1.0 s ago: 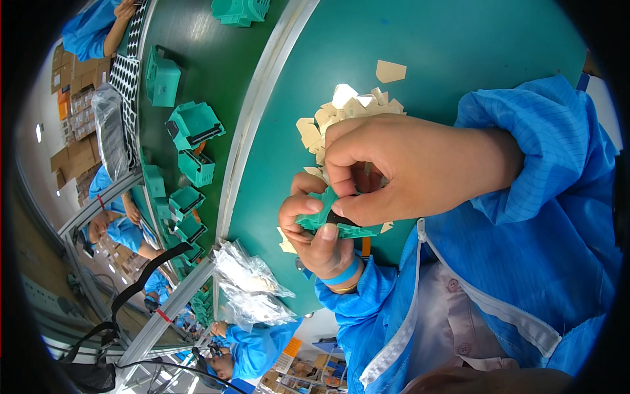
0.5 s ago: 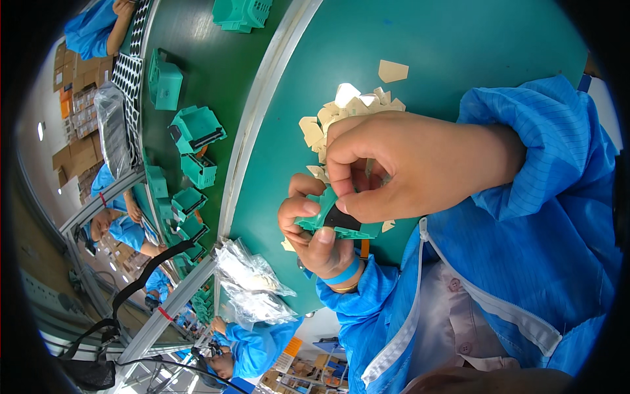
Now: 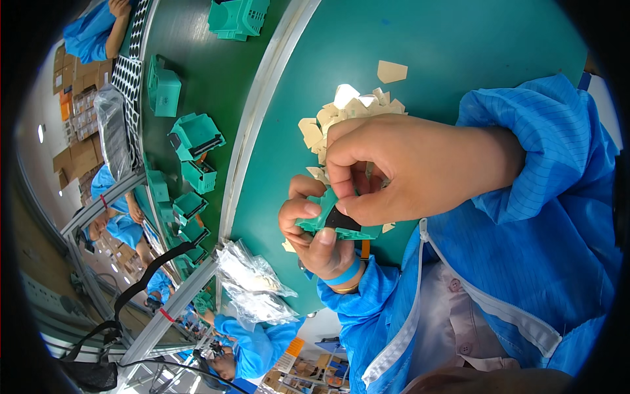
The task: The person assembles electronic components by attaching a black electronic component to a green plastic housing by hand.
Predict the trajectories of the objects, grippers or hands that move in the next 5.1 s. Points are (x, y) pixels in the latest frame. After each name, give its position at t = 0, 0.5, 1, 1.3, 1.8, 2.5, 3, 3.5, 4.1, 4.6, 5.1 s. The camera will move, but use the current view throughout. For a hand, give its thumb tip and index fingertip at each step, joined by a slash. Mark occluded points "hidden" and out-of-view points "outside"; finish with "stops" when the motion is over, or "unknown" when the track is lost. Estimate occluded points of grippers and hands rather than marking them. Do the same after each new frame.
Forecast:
green plastic housing: (337, 219) (335, 227) (261, 208) (195, 112) (194, 122) stops
black component with orange flex cable: hidden hidden hidden hidden hidden hidden (316, 253) (307, 211) (313, 191) (327, 180) (323, 154)
left hand: (327, 234)/(310, 204) (306, 274)/(286, 247) (238, 326)/(201, 285) (268, 303)/(250, 296) (274, 299)/(258, 297) (277, 305)/(226, 304) (327, 256)/(281, 232) (322, 211)/(311, 203) (316, 210)/(300, 199) (330, 193)/(316, 176) (321, 167)/(314, 155)
right hand: (354, 212)/(361, 196) (334, 236)/(347, 217) (217, 304)/(231, 283) (157, 163)/(172, 153) (171, 245)/(157, 224) (311, 298)/(292, 288) (304, 251)/(282, 228) (330, 219)/(315, 212) (338, 125)/(329, 121) (346, 174)/(316, 160) (360, 155)/(348, 144)

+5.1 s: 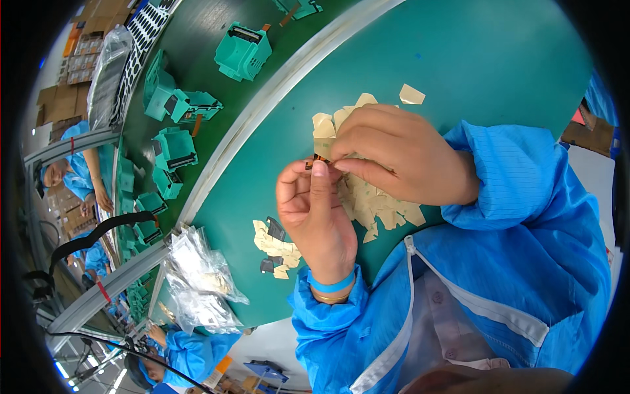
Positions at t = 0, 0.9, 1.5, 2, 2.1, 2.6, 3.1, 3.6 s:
black component with orange flex cable: (320, 159) (352, 138) (353, 129) (380, 113) (384, 108) (385, 108) (381, 8) outside
left hand: (314, 168)/(310, 160) (348, 152)/(341, 145) (350, 141)/(340, 137) (383, 120)/(372, 118) (385, 121)/(374, 117) (374, 120)/(351, 98) (401, 137)/(382, 68) (424, 106)/(346, 69)
right hand: (347, 165)/(342, 155) (368, 129)/(370, 116) (377, 138)/(373, 121) (399, 112)/(401, 103) (405, 103)/(405, 93) (418, 112)/(415, 94) (421, 20)/(404, 6) unknown

